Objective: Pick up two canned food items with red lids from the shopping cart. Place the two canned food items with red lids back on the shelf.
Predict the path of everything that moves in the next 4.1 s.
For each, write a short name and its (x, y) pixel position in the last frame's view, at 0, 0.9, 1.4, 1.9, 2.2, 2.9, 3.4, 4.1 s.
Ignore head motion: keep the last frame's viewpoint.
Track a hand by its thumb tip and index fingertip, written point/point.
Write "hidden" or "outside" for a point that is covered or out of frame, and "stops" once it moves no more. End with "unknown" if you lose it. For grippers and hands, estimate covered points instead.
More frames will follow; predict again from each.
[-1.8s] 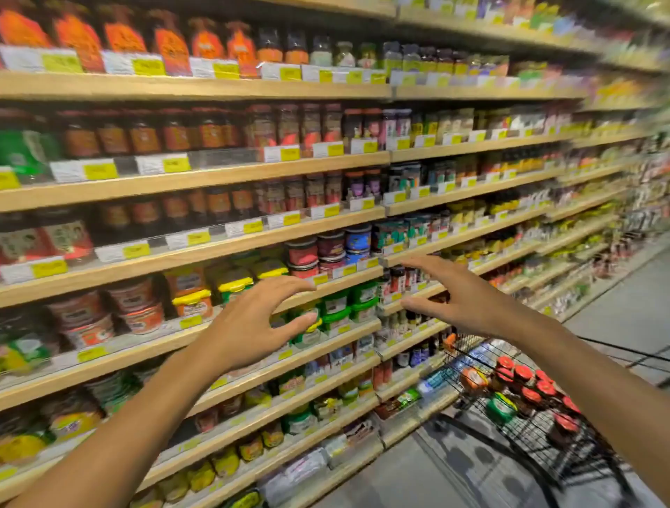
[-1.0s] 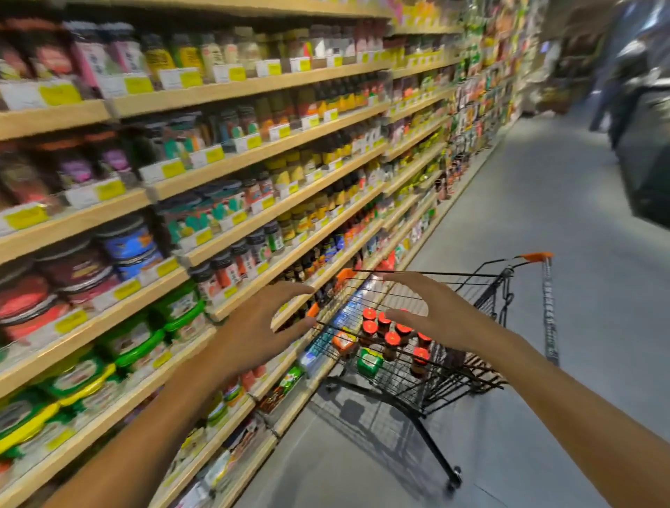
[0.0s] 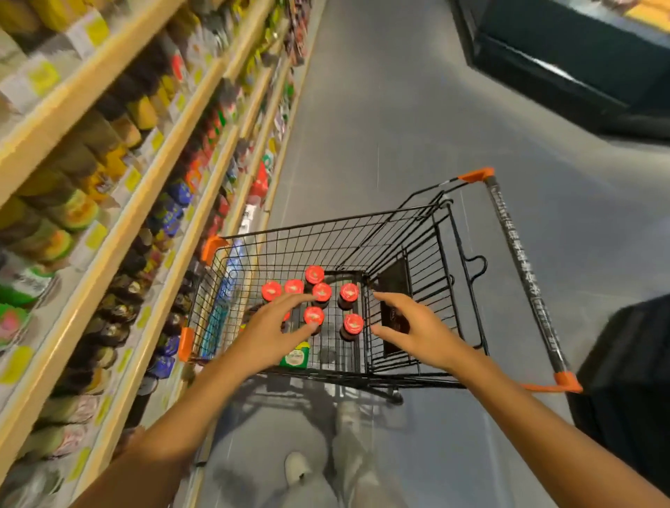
red-lidded chili sauce jar: (352, 327) (352, 327) (352, 327) (351, 324) (349, 318) (357, 249) (310, 250) outside
red-lidded chili sauce jar: (314, 318) (314, 318) (314, 318) (314, 322) (317, 320) (255, 248) (157, 280) hidden
left hand: (317, 324)/(318, 295) (317, 326)/(314, 301) (313, 333)/(309, 305) (319, 334)/(310, 309) (323, 332)/(317, 311) (279, 268)/(252, 234) (193, 303)/(135, 244) unknown
right hand: (372, 327)/(373, 291) (351, 345)/(358, 317) (342, 341)/(353, 321) (342, 339)/(350, 317) (340, 332)/(348, 312) (339, 269)/(354, 240) (298, 276)/(308, 221) outside

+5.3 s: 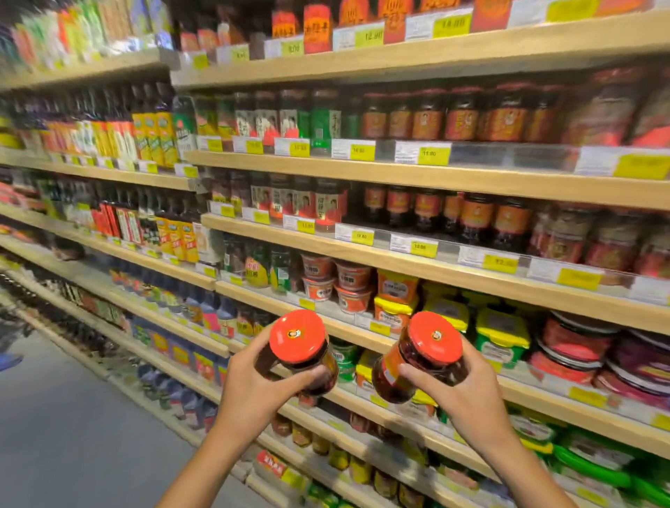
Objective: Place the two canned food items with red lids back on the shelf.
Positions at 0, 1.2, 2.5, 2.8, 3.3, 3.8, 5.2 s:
red-lidded chili sauce jar: (419, 356) (408, 98) (402, 114) (393, 110) stops
red-lidded chili sauce jar: (305, 351) (300, 140) (274, 144) (275, 139) (309, 90) (340, 102) (339, 110)
left hand: (322, 375)/(301, 324) (318, 171)/(307, 126) (281, 182)/(285, 136) (288, 175)/(285, 131) (332, 113)/(311, 71) (361, 124)/(341, 85) (384, 239)/(408, 212)
right hand: (401, 378)/(419, 329) (386, 119)/(426, 82) (383, 106)/(438, 90) (374, 114)/(421, 96) (379, 165)/(412, 119) (387, 165)/(419, 121) (421, 237)/(454, 199)

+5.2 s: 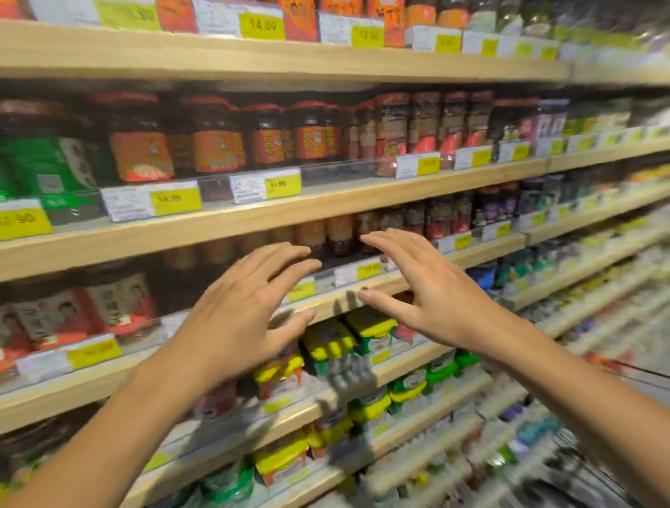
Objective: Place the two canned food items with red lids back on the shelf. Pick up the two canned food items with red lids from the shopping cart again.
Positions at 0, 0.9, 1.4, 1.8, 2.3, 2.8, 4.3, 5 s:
left hand: (311, 312)/(314, 264) (650, 352)/(643, 319) outside outside outside outside outside outside
right hand: (364, 290)/(364, 233) outside outside outside outside outside outside outside

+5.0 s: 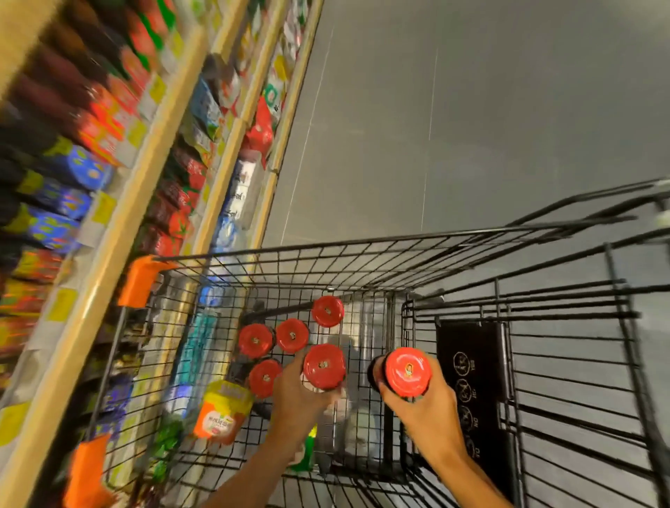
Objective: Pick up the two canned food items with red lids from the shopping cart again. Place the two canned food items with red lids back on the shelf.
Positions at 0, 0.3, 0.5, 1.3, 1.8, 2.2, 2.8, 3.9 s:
red-lidded chili sauce jar: (402, 373) (426, 382) outside hidden hidden hidden hidden hidden
red-lidded chili sauce jar: (325, 368) (240, 379) (22, 448) hidden hidden hidden hidden hidden
left hand: (347, 390)/(327, 356) (294, 424)/(242, 341) outside/(11, 428) unknown
right hand: (375, 396)/(402, 357) (378, 419)/(428, 349) outside/(482, 454) unknown

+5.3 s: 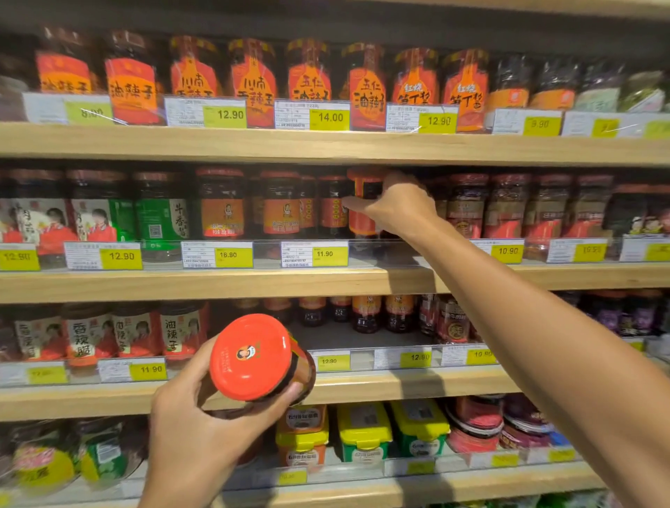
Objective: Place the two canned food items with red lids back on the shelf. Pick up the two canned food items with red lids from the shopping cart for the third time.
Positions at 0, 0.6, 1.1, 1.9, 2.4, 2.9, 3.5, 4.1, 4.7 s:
red-lidded chili sauce jar: (263, 361) (264, 333) (306, 181) (324, 201) (333, 203) (328, 205) (328, 205) hidden hidden
left hand: (308, 419)/(273, 338) (320, 380)/(275, 316) (347, 200)/(295, 159) (351, 205)/(312, 204) (354, 203)/(314, 214) (348, 276)/(339, 230) (502, 467)/(501, 406) outside outside
right hand: (343, 197)/(381, 212) (377, 222)/(417, 188) (427, 275)/(447, 221) (434, 277)/(447, 228) (437, 283)/(447, 237) (440, 296)/(445, 249) (590, 478)/(595, 405) unknown

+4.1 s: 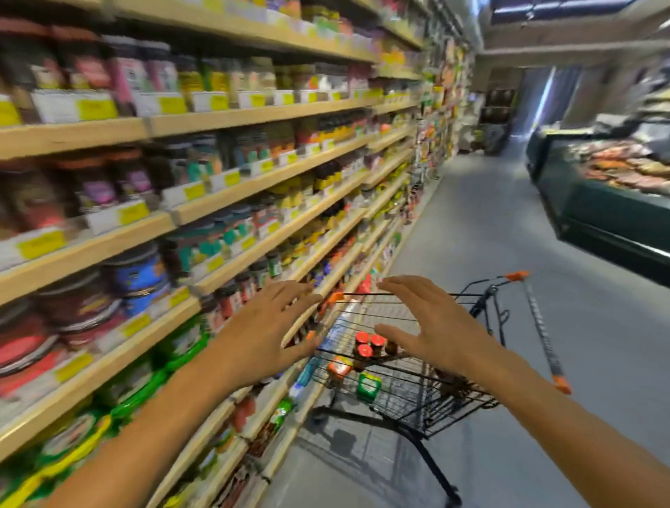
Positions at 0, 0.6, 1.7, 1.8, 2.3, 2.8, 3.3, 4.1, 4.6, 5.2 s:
red-lidded chili sauce jar: (363, 355) (363, 355) (363, 355) (363, 355) (363, 355) (367, 357) (372, 348) (376, 342) (378, 296) (341, 236)
red-lidded chili sauce jar: (378, 345) (378, 345) (378, 345) (378, 345) (378, 345) (378, 345) (378, 345) (399, 343) (411, 305) (379, 236)
left hand: (326, 337)/(324, 291) (396, 307)/(396, 285) (374, 316)/(373, 309) (372, 321)/(370, 314) (374, 353)/(364, 342) (373, 361)/(363, 349) (377, 358)/(374, 340) (384, 348)/(377, 337) (386, 304)/(379, 290) (355, 243)/(340, 228)
right hand: (376, 325)/(379, 282) (443, 302)/(446, 278) (415, 296)/(417, 290) (411, 303)/(414, 298) (400, 341)/(404, 340) (398, 349)/(401, 348) (400, 349)/(405, 339) (389, 343)/(399, 339) (400, 307)/(411, 299) (374, 238)/(378, 227)

